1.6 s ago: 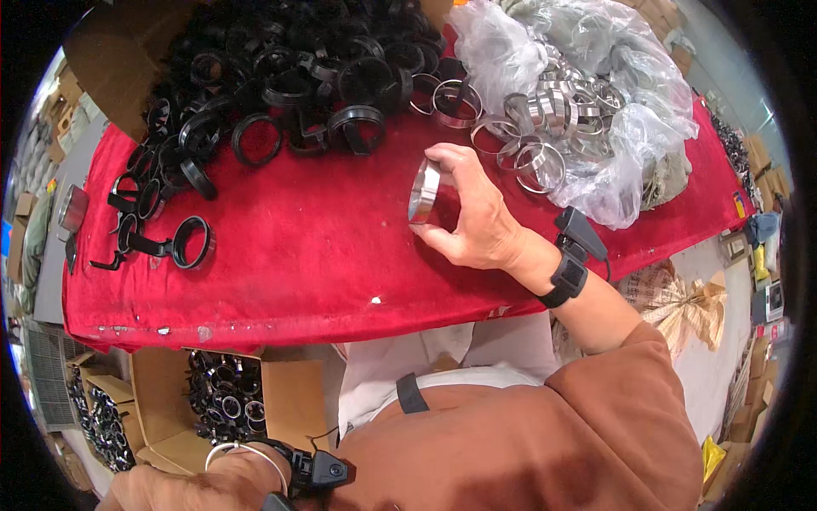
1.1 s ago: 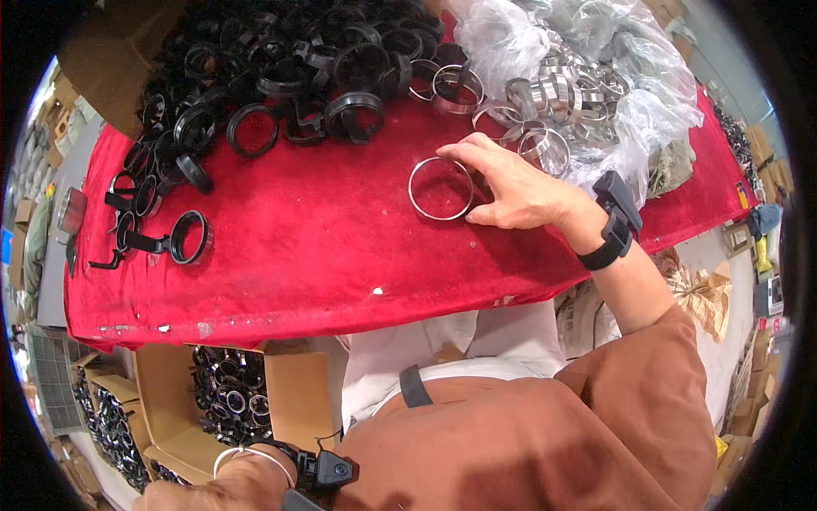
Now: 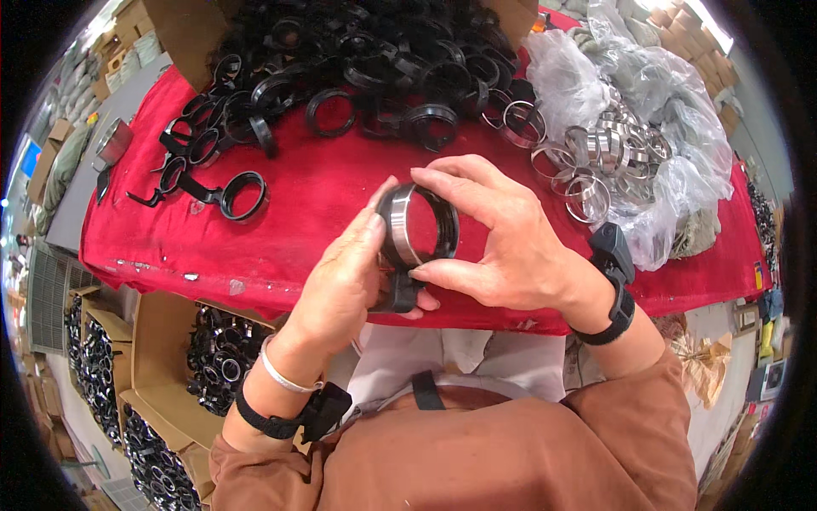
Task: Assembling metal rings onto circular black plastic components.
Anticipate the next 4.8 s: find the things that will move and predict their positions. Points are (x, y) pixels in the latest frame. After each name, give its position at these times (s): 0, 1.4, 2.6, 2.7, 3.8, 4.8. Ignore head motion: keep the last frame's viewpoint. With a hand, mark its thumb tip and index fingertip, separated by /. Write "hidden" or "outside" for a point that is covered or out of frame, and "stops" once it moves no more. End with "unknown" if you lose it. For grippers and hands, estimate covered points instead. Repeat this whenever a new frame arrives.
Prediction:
black plastic ring with handle: hidden (349, 127) (468, 169) (472, 172) (443, 167) (469, 216)
shiny metal ring: hidden hidden (535, 207) (532, 208) (499, 220) (478, 214)
left hand: (371, 211)/(392, 190) (249, 183)/(220, 123) (490, 189)/(485, 187) (491, 193)/(487, 189) (451, 191)/(463, 185) (467, 221)/(454, 178)
right hand: (432, 268)/(424, 179) (341, 95)/(347, 85) (566, 250)/(565, 233) (563, 251)/(561, 233) (509, 243)/(516, 182) (500, 140)/(478, 194)

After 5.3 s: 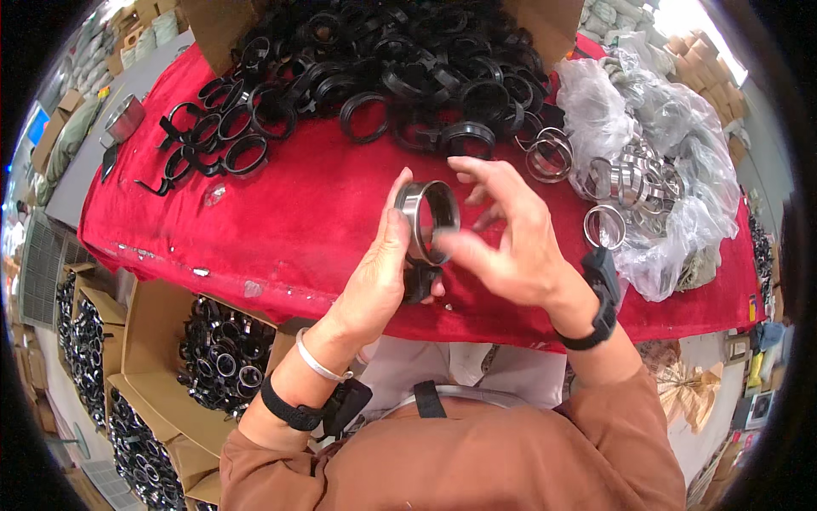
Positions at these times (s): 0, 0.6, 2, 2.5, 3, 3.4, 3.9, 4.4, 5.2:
black plastic ring with handle: (419, 226) (434, 261) hidden hidden hidden hidden hidden hidden hidden
shiny metal ring: (430, 222) (481, 261) hidden hidden hidden hidden hidden hidden hidden
black plastic ring with handle: hidden hidden hidden (361, 112) (505, 178) (490, 181) (476, 164) (475, 170) (470, 192)
shiny metal ring: hidden hidden hidden hidden (572, 237) (512, 228) (524, 235) (534, 230) (530, 238)
left hand: (396, 211)/(415, 188) (410, 248)/(417, 206) (350, 180)/(323, 104) (351, 135)/(364, 139) (533, 224)/(521, 214) (501, 228)/(500, 220) (493, 218)/(483, 198) (503, 231)/(485, 203) (495, 211)/(490, 213)
right hand: (443, 240)/(458, 166) (467, 315)/(484, 213) (384, 108)/(379, 94) (562, 225)/(597, 192) (591, 254)/(568, 220) (567, 252)/(583, 213) (547, 254)/(548, 214) (554, 250)/(556, 220) (557, 249)/(542, 231)

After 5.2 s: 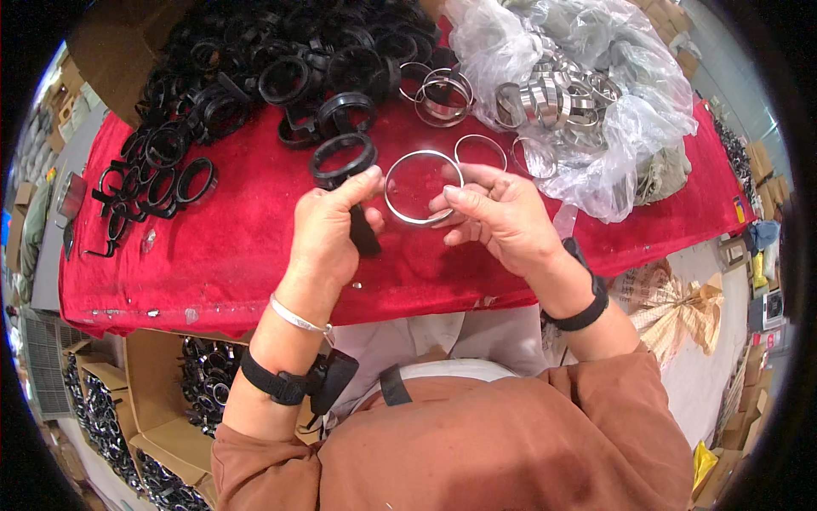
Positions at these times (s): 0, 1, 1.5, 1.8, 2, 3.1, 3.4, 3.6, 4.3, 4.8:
black plastic ring with handle: (342, 161) (351, 149) (345, 175) (326, 159) (351, 150) (352, 162) (324, 188) (368, 211) (384, 212) (297, 199)
shiny metal ring: (423, 187) (405, 182) (402, 176) (409, 211) (412, 219) (412, 216) (426, 206) (421, 206) (394, 210) (299, 198)
left hand: (373, 170)/(373, 175) (356, 163)/(370, 164) (346, 171)/(356, 176) (341, 168)/(347, 171) (367, 170)/(371, 173) (323, 157)/(365, 177) (284, 185)/(316, 172) (334, 209)/(353, 182) (381, 231)/(371, 196) (280, 206)/(284, 204)
right hand: (452, 189)/(440, 176) (445, 213)/(452, 135) (446, 158)/(437, 160) (425, 177)/(421, 183) (422, 191)/(417, 195) (422, 252)/(416, 177) (434, 237)/(435, 158) (428, 242)/(428, 152) (398, 254)/(401, 164) (325, 134)/(348, 155)

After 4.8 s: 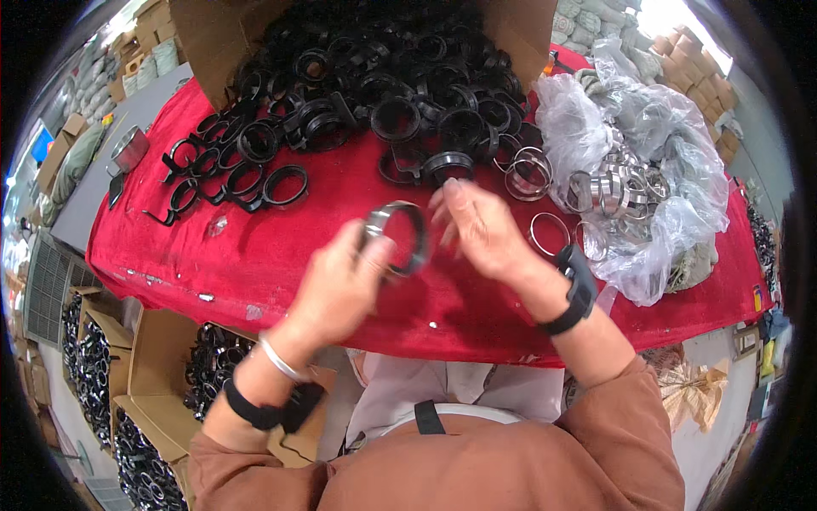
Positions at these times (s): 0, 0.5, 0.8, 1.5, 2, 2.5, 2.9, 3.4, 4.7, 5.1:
black plastic ring with handle: (394, 239) (350, 186) (328, 160) stops
shiny metal ring: (397, 239) (354, 188) (332, 162) stops
shiny metal ring: (549, 234) (549, 234) (549, 234) (558, 250) (537, 277) (553, 264) (526, 260) (486, 267) (370, 174) (370, 174)
black plastic ring with handle: hidden (467, 187) (452, 197) (497, 212) (509, 221) (505, 242) (509, 256) (480, 267) (371, 174) (371, 174)
black plastic ring with handle: hidden hidden hidden (403, 172) (403, 172) (403, 172) (403, 172) (403, 172) (465, 250) (469, 217)
shiny metal ring: (591, 240) (591, 240) (591, 240) (591, 240) (591, 240) (591, 240) (591, 240) (591, 240) (577, 235) (568, 259)
left hand: (387, 243)/(383, 241) (371, 161)/(350, 114) (453, 246)/(436, 242) (519, 261)/(511, 241) (519, 265)/(515, 255) (482, 243)/(497, 230) (493, 260)/(499, 235) (475, 272)/(478, 250) (465, 289)/(454, 276) (492, 263)/(484, 253)
right hand: (439, 190)/(447, 211) (478, 177)/(480, 165) (546, 207)/(573, 197) (542, 276)/(584, 227) (543, 302)/(550, 250) (549, 298)/(566, 226) (527, 291)/(539, 222) (507, 214)/(494, 259) (569, 246)/(602, 226) (550, 287)/(586, 227)

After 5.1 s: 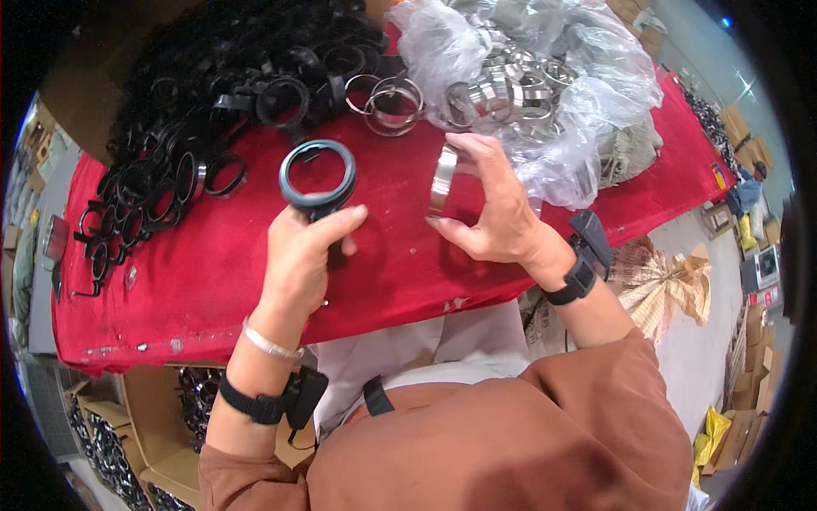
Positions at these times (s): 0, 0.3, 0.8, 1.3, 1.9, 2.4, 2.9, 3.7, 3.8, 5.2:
black plastic ring with handle: (318, 175) (364, 167) (342, 165) (360, 149) (377, 186) (342, 202) (258, 187) (177, 176) stops
shiny metal ring: (443, 180) (425, 221) (404, 226) (403, 225) (383, 180) (340, 199) (251, 186) (171, 179) stops
black plastic ring with handle: (282, 102) (282, 102) (282, 102) (282, 102) (282, 102) (282, 102) (304, 92) (304, 186) (296, 187) (328, 186)
shiny metal ring: hidden hidden hidden hidden (392, 105) (392, 105) (392, 105) (383, 115) (374, 121) (395, 226)
left hand: (357, 214)/(350, 206) (384, 194)/(391, 191) (381, 226)/(363, 198) (390, 202)/(379, 180) (346, 190)/(361, 162) (319, 208)/(326, 182) (208, 165)/(194, 146) (274, 200)/(310, 189) (267, 199)/(302, 186) (361, 227)/(352, 196)
right hand: (440, 218)/(455, 137) (434, 253)/(428, 180) (424, 259)/(420, 192) (423, 258)/(410, 190) (396, 219)/(393, 132) (351, 137)/(363, 189) (296, 131)/(296, 127) (406, 119)/(409, 107) (405, 127)/(407, 118) (422, 203)/(415, 193)

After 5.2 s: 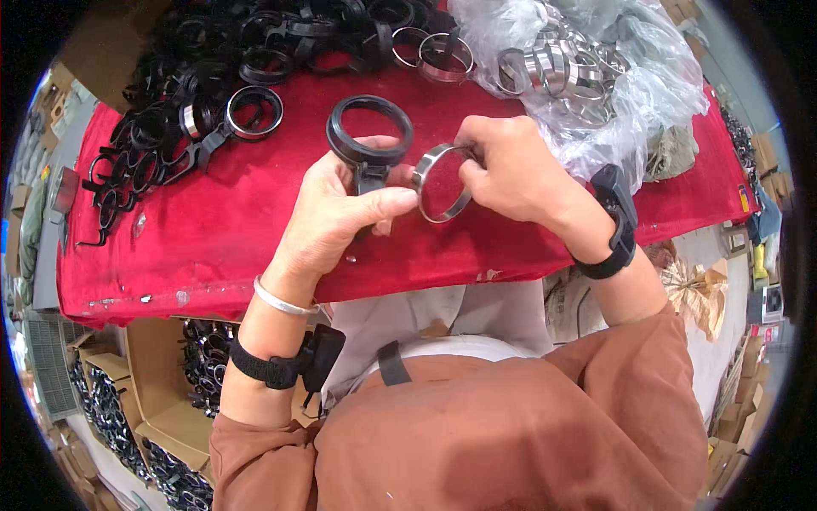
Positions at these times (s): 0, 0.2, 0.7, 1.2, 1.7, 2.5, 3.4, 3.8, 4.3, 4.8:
shiny metal ring: (254, 112) (254, 112) (254, 112) (254, 112) (254, 112) (246, 108) (147, 205) (129, 226) (142, 229) (146, 232)
black plastic ring with handle: (253, 115) (253, 115) (253, 115) (253, 115) (253, 115) (239, 115) (143, 208) (126, 225) (136, 228) (141, 231)
black plastic ring with handle: (369, 132) (375, 128) (369, 120) (386, 162) (383, 175) (140, 208) (118, 226) (106, 218) stops
shiny metal ring: (443, 183) (433, 178) (421, 174) (404, 157) (392, 173) (144, 209) (123, 231) (107, 222) stops
bunch of black plastic rings: hidden hidden hidden hidden hidden hidden (119, 128) (119, 128) (151, 112) (206, 79)
left hand: (407, 179)/(396, 146) (416, 177)/(408, 155) (389, 147)/(402, 145) (354, 170)/(372, 140) (379, 183)/(380, 151) (152, 230)/(130, 210) (162, 247)/(94, 230) (137, 227)/(93, 206) (152, 238)/(100, 218) (160, 243)/(104, 216)
right hand: (470, 163)/(464, 152) (469, 176)/(462, 150) (443, 207)/(425, 136) (417, 198)/(410, 109) (408, 216)/(406, 130) (256, 145)/(253, 87) (168, 199)/(146, 117) (151, 176)/(137, 135) (151, 121)/(136, 79) (238, 70)/(215, 75)

